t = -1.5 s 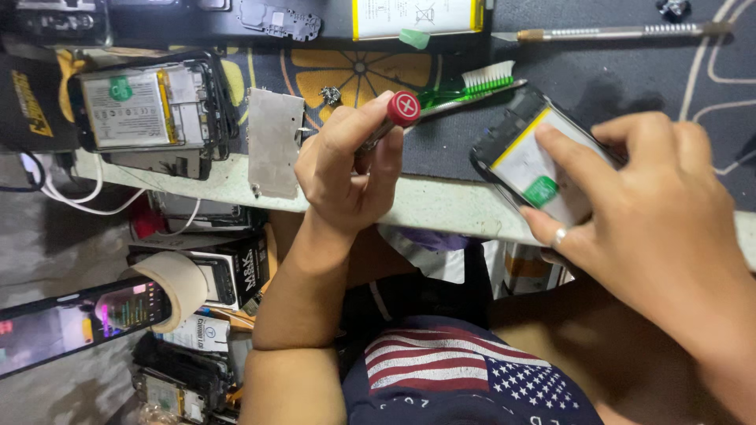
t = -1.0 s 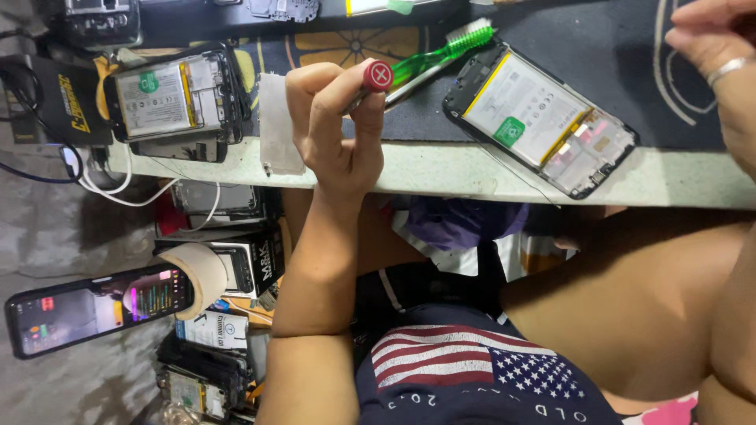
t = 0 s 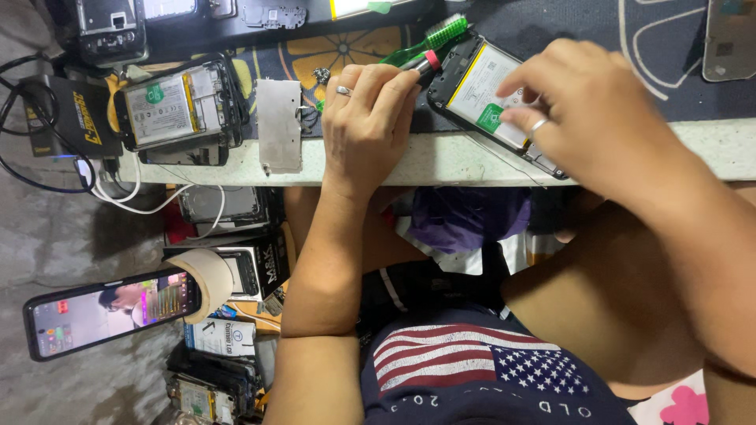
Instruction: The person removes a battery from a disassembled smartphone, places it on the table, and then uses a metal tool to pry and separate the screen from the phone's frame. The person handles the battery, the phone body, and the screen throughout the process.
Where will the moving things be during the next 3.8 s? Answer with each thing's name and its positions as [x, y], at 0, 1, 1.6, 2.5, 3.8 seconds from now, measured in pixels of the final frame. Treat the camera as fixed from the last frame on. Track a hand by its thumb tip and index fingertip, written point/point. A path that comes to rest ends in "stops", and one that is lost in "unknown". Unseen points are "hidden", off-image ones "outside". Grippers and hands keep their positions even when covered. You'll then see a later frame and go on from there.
disassembled smartphone frame: [515, 106] [528, 78] [525, 75] [527, 82] [523, 84]
silver phone battery with yellow edges and green pull tab: [491, 92] [520, 60] [516, 56] [518, 64] [505, 73]
left hand: [414, 86]/[412, 71] [501, 112]/[492, 90] [502, 113]/[495, 74] [491, 115]/[491, 106] [484, 135]/[492, 115]
right hand: [505, 116]/[507, 94] [523, 116]/[515, 65] [523, 116]/[513, 63] [509, 139]/[503, 74] [514, 158]/[508, 93]

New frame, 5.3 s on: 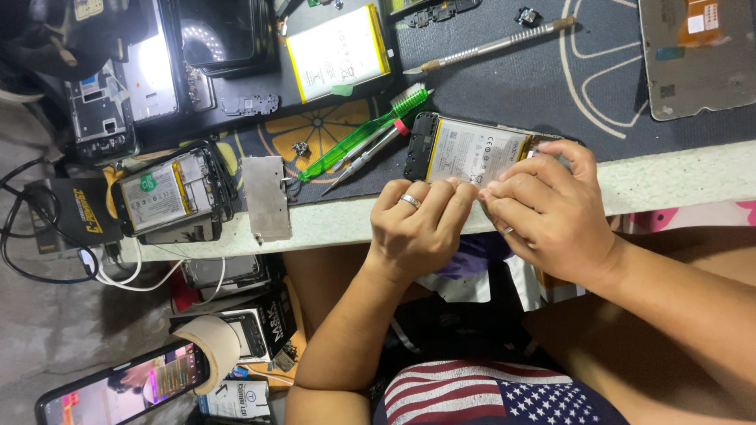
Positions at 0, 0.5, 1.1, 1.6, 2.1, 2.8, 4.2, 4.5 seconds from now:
disassembled smartphone frame: [494, 156] [490, 155] [486, 158] [491, 154] [490, 160] [492, 158] [509, 75] [519, 80]
silver phone battery with yellow edges and green pull tab: [477, 155] [472, 153] [471, 156] [474, 153] [473, 158] [478, 155] [477, 99] [487, 105]
left hand: [463, 195]/[465, 180] [459, 181]/[463, 180] [444, 200]/[441, 181] [444, 209]/[448, 191] [468, 200]/[452, 181] [464, 178]/[453, 173] [468, 147]/[461, 147] [480, 160]/[476, 159]
right hand: [493, 209]/[488, 200] [486, 205]/[488, 207] [497, 203]/[478, 194] [498, 205]/[478, 192] [486, 204]/[473, 192] [487, 204]/[490, 205] [468, 146]/[525, 88] [460, 155]/[509, 94]

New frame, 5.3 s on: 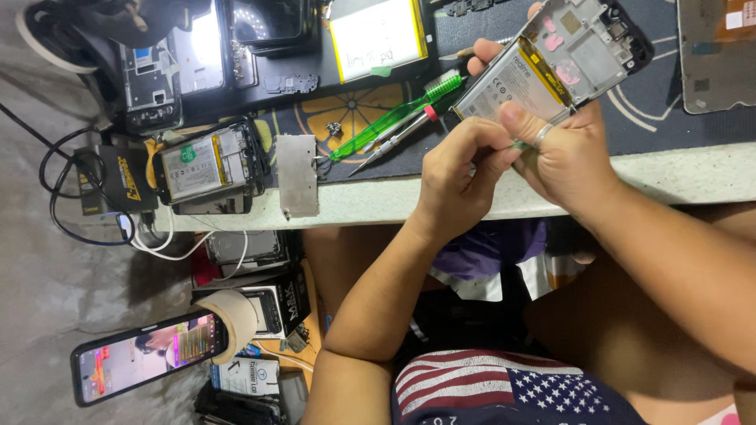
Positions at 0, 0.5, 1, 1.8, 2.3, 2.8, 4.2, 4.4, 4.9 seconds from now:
disassembled smartphone frame: [549, 71] [535, 84] [544, 90] [602, 51] [604, 59] [560, 66] [573, 66] [570, 70] [584, 63]
silver phone battery with yellow edges and green pull tab: [517, 92] [511, 110] [521, 115] [564, 76] [568, 79] [540, 85] [555, 93] [546, 100] [563, 81]
left hand: [513, 151]/[502, 145] [493, 162]/[490, 154] [528, 191]/[512, 167] [535, 130]/[543, 120] [566, 133]/[552, 121] [530, 172]/[507, 133] [490, 219]/[544, 196] [553, 150]/[534, 117] [563, 147]/[548, 132]
right hand: [503, 109]/[523, 26] [497, 161]/[493, 67] [514, 158]/[496, 101] [620, 34]/[541, 53] [619, 38]/[549, 53] [617, 41]/[519, 52] [592, 85]/[524, 53] [566, 106]/[507, 70] [544, 131]/[520, 58]

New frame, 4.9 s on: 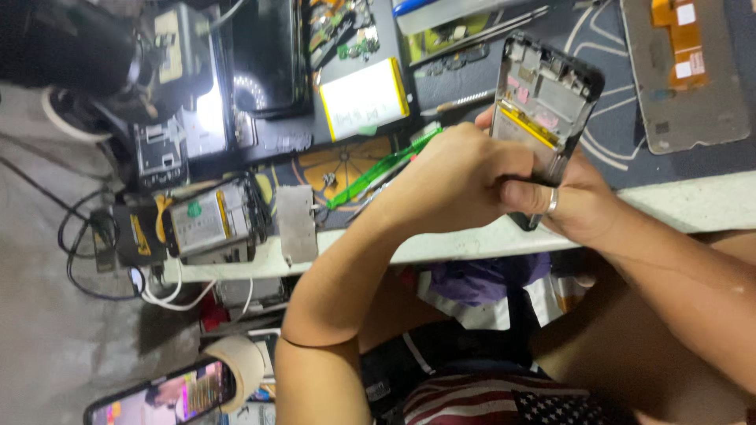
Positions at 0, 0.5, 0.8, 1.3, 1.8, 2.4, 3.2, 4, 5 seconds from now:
disassembled smartphone frame: [537, 128] [538, 130] [538, 143] [546, 116] [531, 150] [537, 200] [531, 148] [543, 210] [540, 197]
silver phone battery with yellow edges and green pull tab: [522, 142] [523, 143] [522, 153] [531, 134] [515, 159] [522, 202] [514, 160] [529, 233] [516, 211]
left hand: [530, 198]/[515, 184] [527, 204]/[501, 194] [524, 182]/[495, 148] [534, 203]/[522, 177] [529, 227]/[504, 209] [519, 258]/[492, 243] [535, 226]/[531, 210] [531, 299]/[490, 286] [522, 258]/[470, 261]
right hand: [506, 188]/[485, 120] [522, 172]/[496, 122] [534, 177]/[503, 152] [551, 148]/[499, 120] [514, 186]/[493, 130] [524, 268]/[505, 198] [534, 160]/[489, 145] [525, 283]/[489, 186] [530, 251]/[494, 141]

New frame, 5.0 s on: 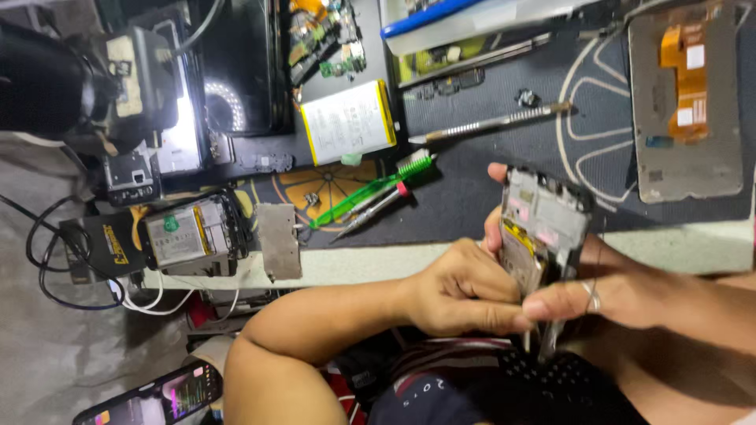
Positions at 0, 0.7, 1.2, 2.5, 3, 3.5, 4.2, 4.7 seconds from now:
disassembled smartphone frame: [546, 248] [545, 244] [606, 216] [558, 180] [561, 181] [550, 199] [512, 229] [512, 229]
silver phone battery with yellow edges and green pull tab: [521, 266] [513, 259] [500, 232] [496, 262] [393, 251] [400, 236] [512, 169] [518, 144]
left hand: [526, 322]/[470, 313] [514, 310]/[475, 319] [490, 243]/[452, 251] [497, 276]/[479, 242] [379, 256]/[366, 215] [384, 243]/[366, 203] [495, 176]/[465, 124] [479, 160]/[481, 132]
right hand: [533, 308]/[499, 177] [546, 298]/[503, 178] [605, 236]/[572, 180] [553, 161]/[544, 133] [628, 185]/[594, 154] [619, 211]/[640, 172] [519, 178]/[526, 149] [531, 152]/[541, 134]

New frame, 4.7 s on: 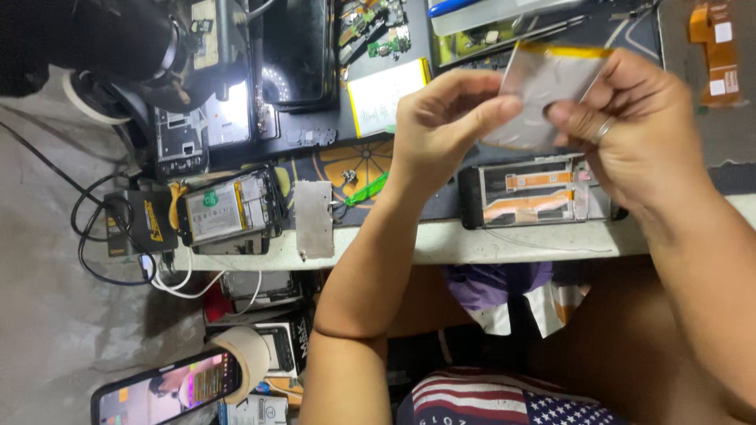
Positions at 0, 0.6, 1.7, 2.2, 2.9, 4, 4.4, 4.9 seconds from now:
silver phone battery with yellow edges and green pull tab: [543, 97] [528, 108] [517, 123] [517, 127] [514, 140] [522, 114] [527, 97] [522, 112]
left hand: [509, 108]/[510, 86] [507, 111]/[500, 105] [504, 117]/[506, 109] [499, 107]/[506, 105] [512, 118]/[502, 117] [510, 114]/[508, 103] [512, 114]/[501, 95] [490, 102]/[492, 115]
right hand: [555, 109]/[565, 89] [535, 126]/[547, 114] [529, 125]/[539, 94] [531, 118]/[542, 111] [516, 127]/[520, 126] [536, 100]/[539, 90] [550, 87]/[552, 99] [557, 78]/[545, 87]

